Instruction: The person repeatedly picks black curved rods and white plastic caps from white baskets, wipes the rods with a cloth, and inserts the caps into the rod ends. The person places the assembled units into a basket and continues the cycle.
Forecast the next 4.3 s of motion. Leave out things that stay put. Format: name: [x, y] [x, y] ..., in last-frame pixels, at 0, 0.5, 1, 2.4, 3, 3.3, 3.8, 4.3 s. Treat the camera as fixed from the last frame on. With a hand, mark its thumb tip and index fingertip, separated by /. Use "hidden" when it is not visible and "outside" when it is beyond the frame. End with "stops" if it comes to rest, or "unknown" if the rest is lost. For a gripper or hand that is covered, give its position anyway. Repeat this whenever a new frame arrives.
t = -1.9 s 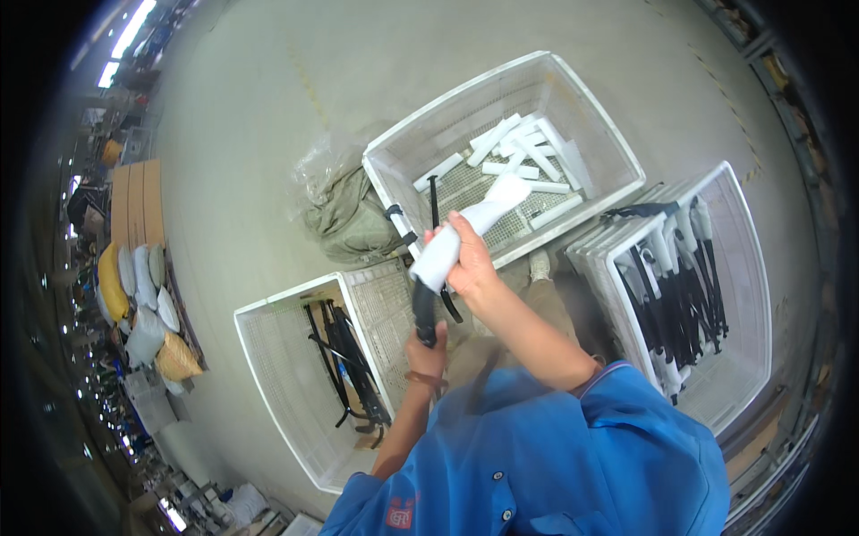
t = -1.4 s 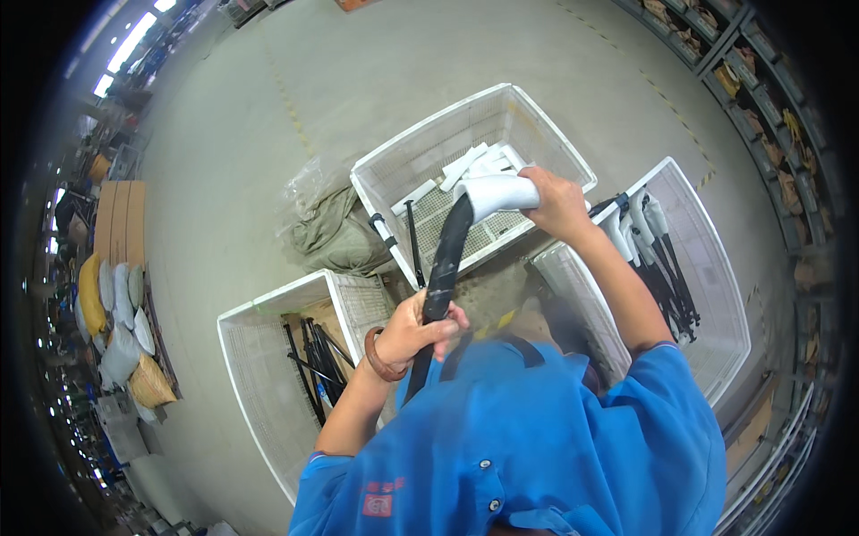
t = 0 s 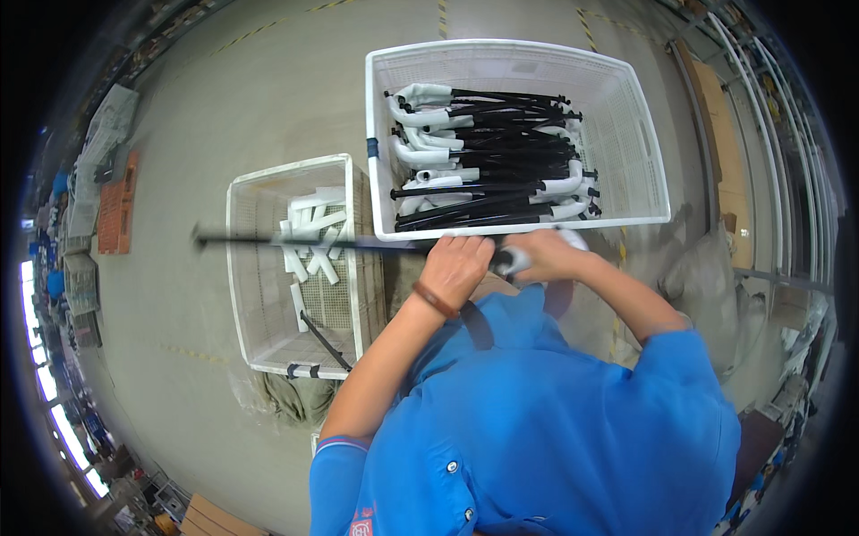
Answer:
black curved rod with foam grip: [409, 247] [526, 175] [482, 212] hidden hidden hidden hidden hidden
white foam sleeve: [553, 245] [635, 175] [562, 172] hidden hidden hidden hidden hidden
black curved rod: [329, 346] [329, 346] [329, 346] [321, 322] [446, 360] [428, 339] [435, 361] [469, 293]
left hand: [474, 260]/[478, 250] [385, 329]/[376, 316] [430, 396]/[425, 396] [459, 439]/[459, 436] [454, 415]/[433, 397] [439, 351]/[428, 351] [445, 353]/[442, 363] [341, 474]/[302, 459]
right hand: [520, 275]/[510, 250] [592, 197]/[588, 178] [491, 219]/[486, 212] [319, 329]/[319, 316] [448, 425]/[418, 425] [539, 315]/[533, 305] [548, 356]/[543, 350] [369, 462]/[377, 449]

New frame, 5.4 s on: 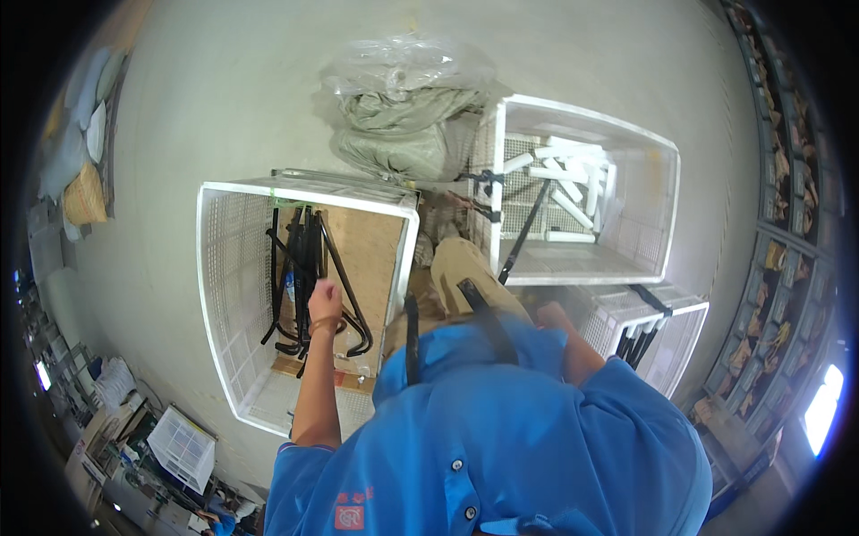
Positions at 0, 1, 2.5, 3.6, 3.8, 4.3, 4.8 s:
green woven sack with clear plastic liner: [403, 118] [394, 104] [613, 430] [498, 510] [503, 495] [504, 496] [494, 462]
left hand: [340, 286]/[337, 285] [384, 195]/[379, 194] [502, 294]/[511, 279] [482, 514]/[488, 516] [484, 479]/[490, 479] [504, 461]/[508, 460] [533, 447]/[531, 444]
right hand: [543, 297]/[540, 308] [418, 131]/[423, 116] [642, 532]/[644, 524] [516, 508]/[514, 506] [505, 482]/[501, 480] [502, 497]/[504, 493] [494, 472]/[497, 471]

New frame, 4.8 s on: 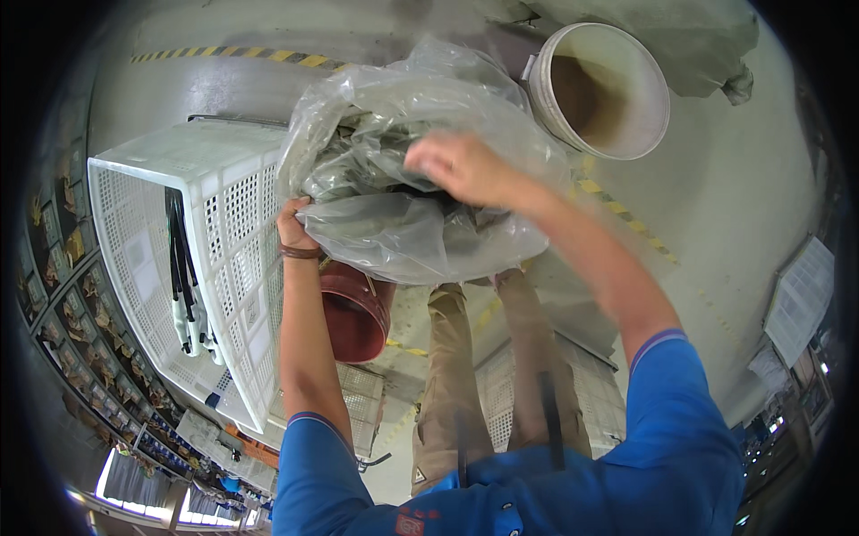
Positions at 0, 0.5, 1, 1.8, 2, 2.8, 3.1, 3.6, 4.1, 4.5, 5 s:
green woven sack with clear plastic liner: [423, 174] [427, 162] [428, 166] [449, 170] [449, 178] [440, 174] [402, 255] stops
bundle of black foam tubes: hidden [452, 166] [452, 166] hidden hidden hidden [461, 214] [478, 260] [450, 393] [350, 405] [360, 318]
left hand: [302, 198]/[309, 186] [343, 195]/[331, 184] [406, 179]/[406, 174] [415, 183]/[410, 183] [421, 182]/[415, 184] [415, 179]/[412, 191] [423, 172]/[416, 194] [453, 293]/[460, 271] [430, 443]/[446, 416] [363, 445]/[366, 423] [377, 350]/[360, 355]
right hand: [432, 163]/[420, 157] [426, 114]/[434, 104] [462, 161]/[478, 143] [524, 157]/[536, 140] [521, 179]/[535, 163] [505, 175]/[510, 169] [468, 180]/[475, 163] [512, 308]/[518, 277] [476, 461]/[481, 424] [379, 448]/[383, 421] [378, 329]/[393, 309]

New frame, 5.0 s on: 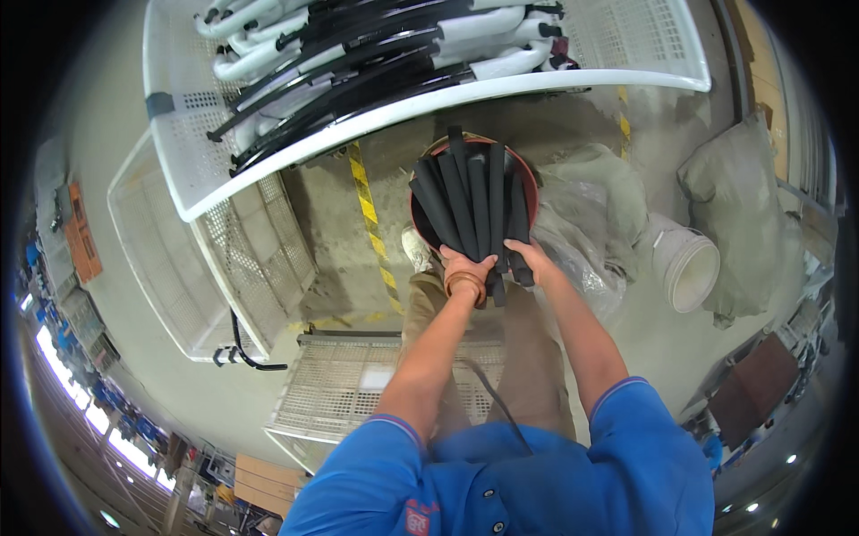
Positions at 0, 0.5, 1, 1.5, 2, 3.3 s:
bundle of black foam tubes: [476, 214] [469, 190] [456, 218] [479, 214] [455, 200] [472, 209]
left hand: [493, 260]/[438, 244] [459, 216]/[437, 197] [426, 262]/[416, 248] [461, 266]/[444, 253] [462, 262]/[446, 251] [460, 255]/[443, 247]
right hand: [504, 244]/[514, 239] [469, 216]/[491, 189] [451, 203]/[462, 188] [454, 195]/[461, 183] [477, 230]/[453, 218] [473, 200]/[487, 162]

